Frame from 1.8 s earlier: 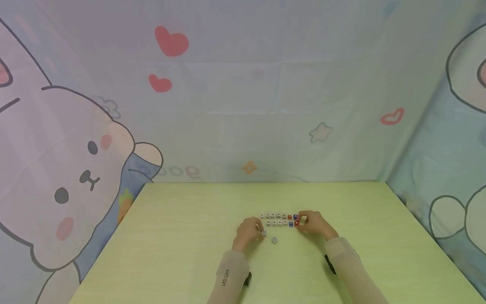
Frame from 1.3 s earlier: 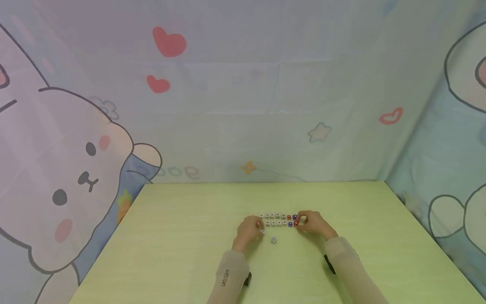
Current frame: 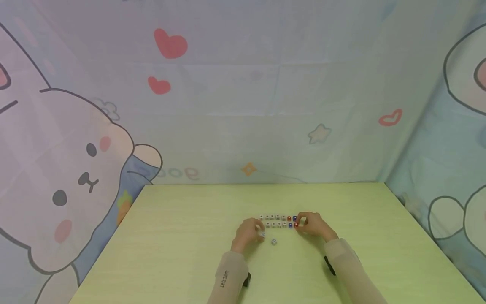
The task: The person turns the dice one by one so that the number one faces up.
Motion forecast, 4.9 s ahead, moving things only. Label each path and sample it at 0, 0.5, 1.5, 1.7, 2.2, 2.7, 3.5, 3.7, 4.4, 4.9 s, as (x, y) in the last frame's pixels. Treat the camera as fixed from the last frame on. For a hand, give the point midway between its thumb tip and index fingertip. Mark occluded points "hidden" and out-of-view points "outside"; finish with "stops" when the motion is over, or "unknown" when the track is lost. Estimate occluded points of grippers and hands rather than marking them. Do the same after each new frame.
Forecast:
small white die: (262, 234) (262, 234) (259, 234) (259, 228) (260, 224) (261, 224) hidden hidden (261, 225) (261, 225)
small white die: (273, 241) (273, 241) (273, 241) (273, 241) (273, 241) (273, 241) (274, 241) (274, 240) (255, 231) (254, 230)
left hand: (261, 230) (259, 231) (258, 230) (258, 226) (258, 220) (259, 219) (272, 236) (271, 238) (253, 229) (254, 230)

